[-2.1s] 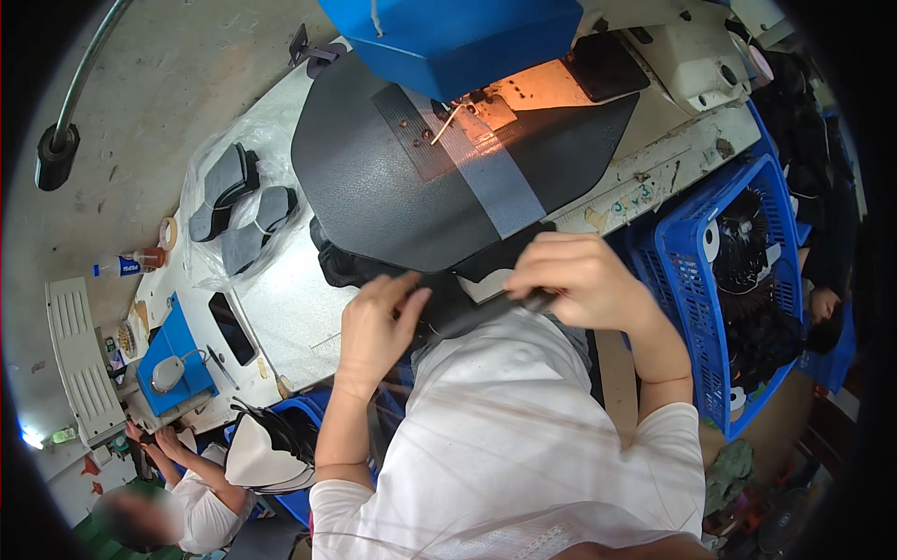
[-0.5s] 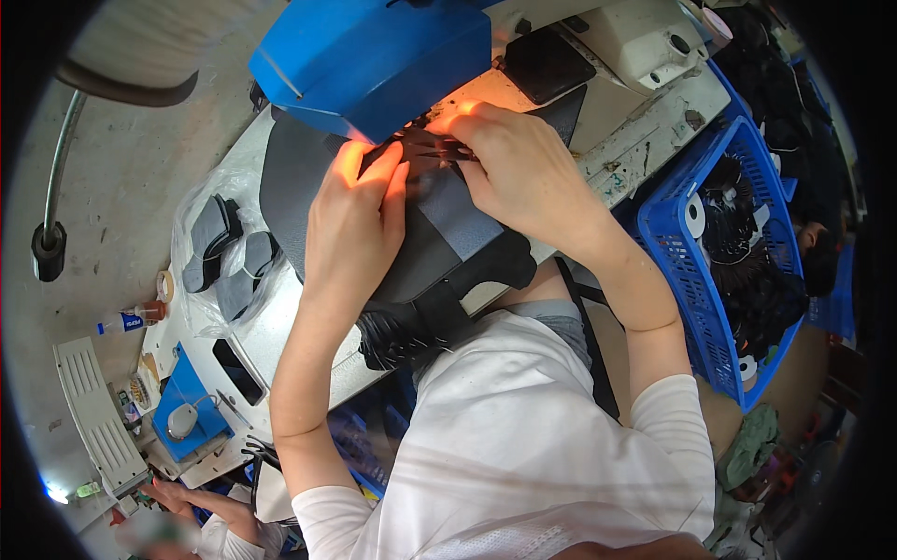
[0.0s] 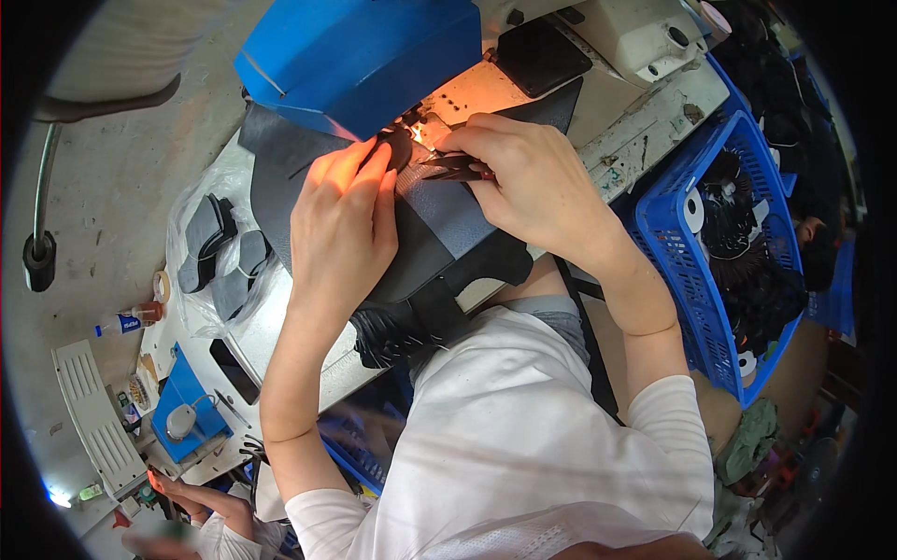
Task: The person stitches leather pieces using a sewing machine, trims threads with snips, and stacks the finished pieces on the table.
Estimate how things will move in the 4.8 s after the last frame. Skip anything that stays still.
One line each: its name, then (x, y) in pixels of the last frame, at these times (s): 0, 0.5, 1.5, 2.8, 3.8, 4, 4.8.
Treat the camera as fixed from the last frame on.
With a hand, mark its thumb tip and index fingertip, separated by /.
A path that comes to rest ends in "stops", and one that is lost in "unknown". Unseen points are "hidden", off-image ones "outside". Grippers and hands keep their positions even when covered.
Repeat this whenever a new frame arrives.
black thread snips: (460, 168) (460, 174) (450, 196) (436, 177) hidden hidden hidden
dark leather shoe piece: (301, 151) (300, 234) (466, 213) (371, 197) (402, 336) (418, 320) hidden
stack of black piped leather pieces: (395, 326) (395, 326) (395, 326) (395, 326) (395, 326) (395, 326) (369, 322)
left hand: (383, 180)/(380, 153) (394, 183)/(384, 147) (369, 135)/(356, 131) (382, 157)/(365, 133) (379, 320)/(336, 290) (413, 311)/(394, 292) (409, 326)/(398, 309)
right hand: (476, 170)/(454, 146) (476, 176)/(456, 152) (464, 187)/(440, 157) (459, 169)/(440, 155) (496, 289)/(487, 283) (466, 257)/(454, 249) (441, 290)/(446, 274)

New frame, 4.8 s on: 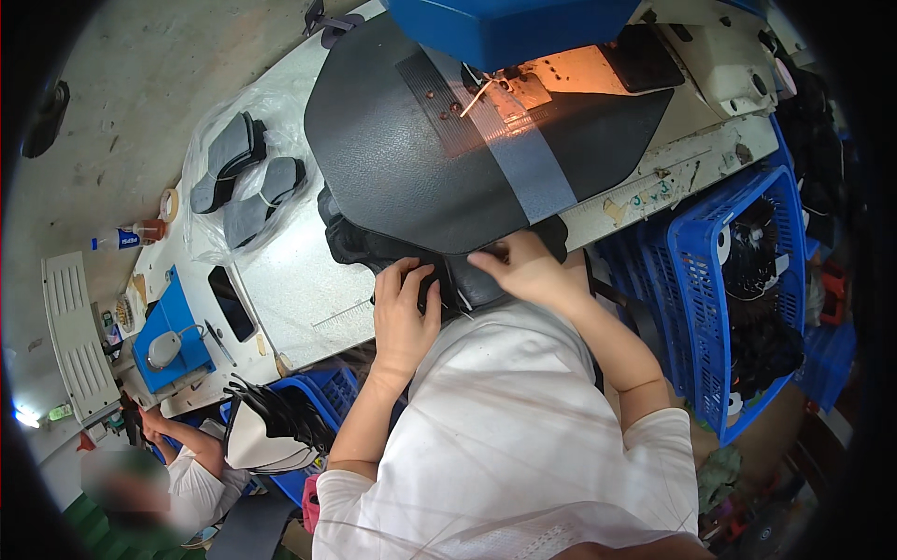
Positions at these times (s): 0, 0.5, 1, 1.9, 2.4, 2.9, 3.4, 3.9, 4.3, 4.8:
black thread snips: hidden hidden hidden hidden (570, 164) (523, 115) (564, 130) (543, 105) (535, 132) (542, 136)
dark leather shoe piece: hidden hidden hidden (469, 243) (519, 203) (498, 153) (503, 140) (496, 114) (405, 71) (359, 86)
stack of black piped leather pieces: (406, 273) (399, 267) (390, 269) (366, 267) (421, 288) stops
left hand: (433, 287)/(425, 268) (435, 292)/(430, 276) (393, 285)/(374, 268) (364, 265)/(341, 258) (484, 229)/(493, 184) (478, 136)/(478, 101) (453, 129)/(464, 96) (460, 124)/(469, 93) (449, 120)/(457, 95) (458, 120)/(459, 87)
right hand: (475, 258)/(481, 243) (467, 248)/(474, 223) (429, 270)/(435, 218) (489, 222)/(480, 209) (540, 176)/(540, 139) (520, 117)/(529, 109) (561, 137)/(559, 121) (559, 111)/(545, 90) (549, 145)/(537, 114) (552, 145)/(540, 112)

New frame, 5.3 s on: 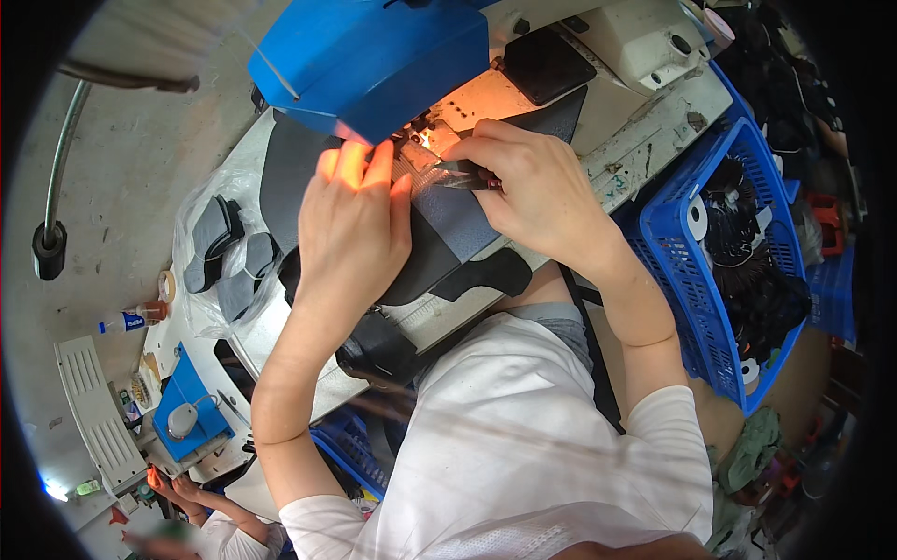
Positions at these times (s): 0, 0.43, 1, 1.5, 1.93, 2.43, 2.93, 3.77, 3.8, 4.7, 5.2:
black thread snips: (468, 175) (450, 207) (452, 193) (467, 164) (457, 173) (446, 184) (473, 233) (504, 296) (516, 295) (453, 167) (461, 147)
dark leather shoe piece: (329, 252) (472, 253) (469, 217) (471, 202) (456, 187) (320, 174) (363, 244) (393, 314) stops
dark leather shoe piece: (491, 274) (491, 274) (491, 274) (491, 274) (491, 274) (491, 274) (491, 274) (457, 333) (465, 335) (431, 197) (424, 164)
left hand: (399, 182)/(384, 151) (406, 206)/(397, 186) (369, 160)/(368, 157) (408, 187)/(396, 162) (400, 170)/(385, 148) (326, 142)/(319, 116) (354, 237)/(306, 196) (370, 340)/(370, 328) (377, 340)/(378, 327) (391, 179)/(391, 151) (398, 181)/(394, 153)
right hand: (476, 182)/(460, 157) (462, 206)/(437, 170) (472, 184)/(440, 156) (483, 158)/(457, 136) (467, 140)/(443, 119) (475, 192)/(444, 164) (415, 205)/(412, 180) (496, 312)/(482, 304) (500, 304)/(483, 291) (452, 169)/(457, 157) (472, 146)/(449, 122)

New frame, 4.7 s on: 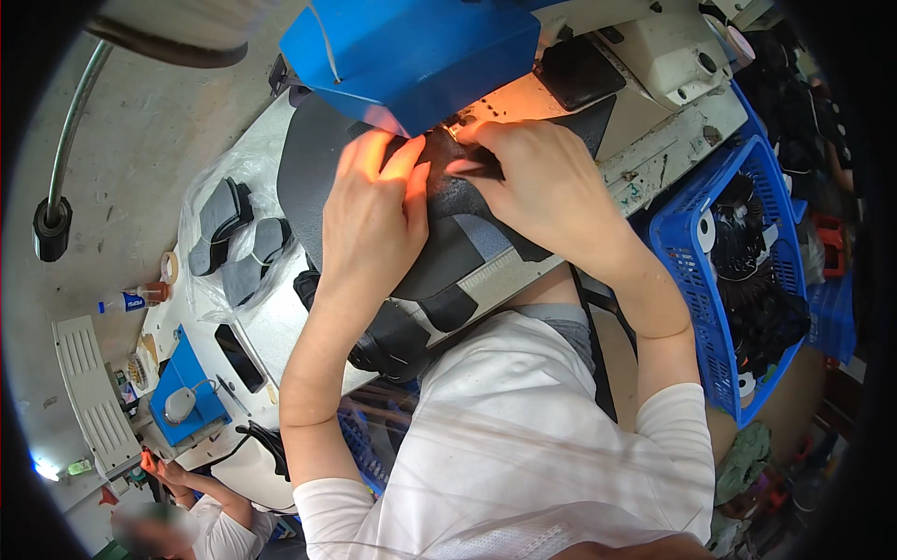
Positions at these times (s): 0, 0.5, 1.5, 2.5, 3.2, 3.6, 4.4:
black thread snips: (479, 165) (490, 146) (496, 169) (476, 206) (473, 179) (504, 151) (452, 174)
dark leather shoe piece: (455, 193) (450, 160) (321, 152) (494, 242) (489, 215) (503, 193) (351, 186)
left hand: (415, 173)/(416, 144) (422, 175)/(420, 147) (412, 172)/(409, 142) (422, 177)/(411, 167) (431, 193)/(420, 168) (435, 174)/(421, 147) (338, 144)/(329, 115)
right hand: (478, 167)/(483, 155) (500, 146)/(479, 119) (504, 176)/(489, 149) (466, 207)/(458, 169) (471, 174)/(449, 140) (508, 153)/(492, 129) (485, 201)/(465, 169)

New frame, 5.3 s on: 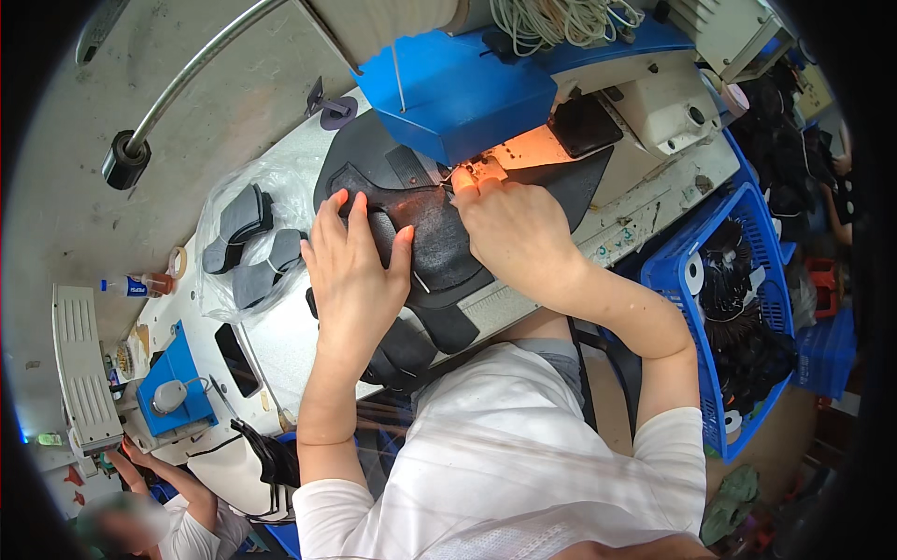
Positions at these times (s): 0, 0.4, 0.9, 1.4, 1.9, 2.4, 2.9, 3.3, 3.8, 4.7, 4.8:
black thread snips: hidden hidden hidden hidden hidden (453, 294) (465, 342) (469, 308) (474, 251) (495, 208) (495, 213)
dark leather shoe piece: (421, 231) (417, 231) (431, 242) (418, 232) (414, 252) (398, 277) (407, 321) stops
spool of white cord: (392, 21) (392, 21) (392, 21) (392, 21) (392, 21) (392, 21) (402, 19) (411, 18) (424, 16) (459, 1) (453, 3)
left hand: (397, 235)/(358, 199) (386, 214)/(355, 176) (425, 150)/(421, 141) (406, 237)/(399, 203) (410, 256)/(401, 218) (388, 275)/(351, 243) (376, 317)/(364, 309) (337, 318)/(331, 315) (410, 165)/(392, 102) outside outside
right hand: (477, 211)/(478, 192) (472, 216)/(473, 194) (471, 218)/(471, 199) (469, 225)/(461, 202) (455, 230)/(447, 199) (480, 293)/(447, 264) (481, 338)/(462, 332) (476, 275)/(466, 262) (479, 242)/(444, 207) (502, 211)/(478, 179) (502, 218)/(477, 187)

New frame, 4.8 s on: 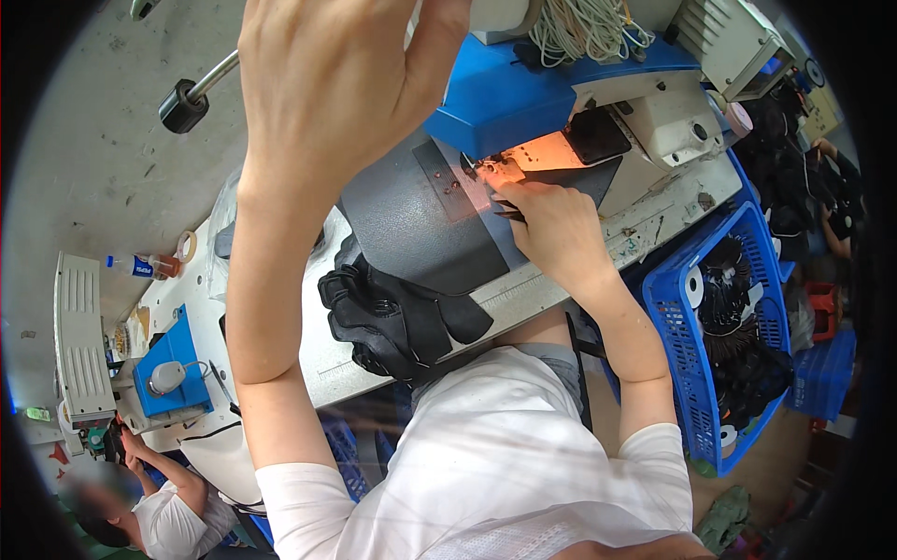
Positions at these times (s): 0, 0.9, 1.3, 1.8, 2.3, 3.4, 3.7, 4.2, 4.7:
stack of black piped leather pieces: (390, 319) (383, 314) (382, 325) (305, 329) stops
stack of grey leather pieces: (348, 228) (348, 228) (348, 228) (354, 251) (409, 293) (441, 306) (450, 309) (452, 314) (470, 311)
left hand: outside (392, 327)/(370, 322) (407, 332)/(391, 320) (313, 334)/(292, 323) (414, 284)/(389, 265) (484, 339)/(459, 324) (453, 329)/(446, 318) (428, 307)/(417, 289) (442, 310)/(425, 276)
right hand: (516, 215)/(495, 185) (404, 315)/(414, 292) (391, 316)/(404, 312) (354, 258)/(346, 242) (432, 296)/(425, 278) (463, 281)/(465, 265) (455, 292)/(454, 276) (459, 296)/(456, 277) (508, 243)/(507, 221)

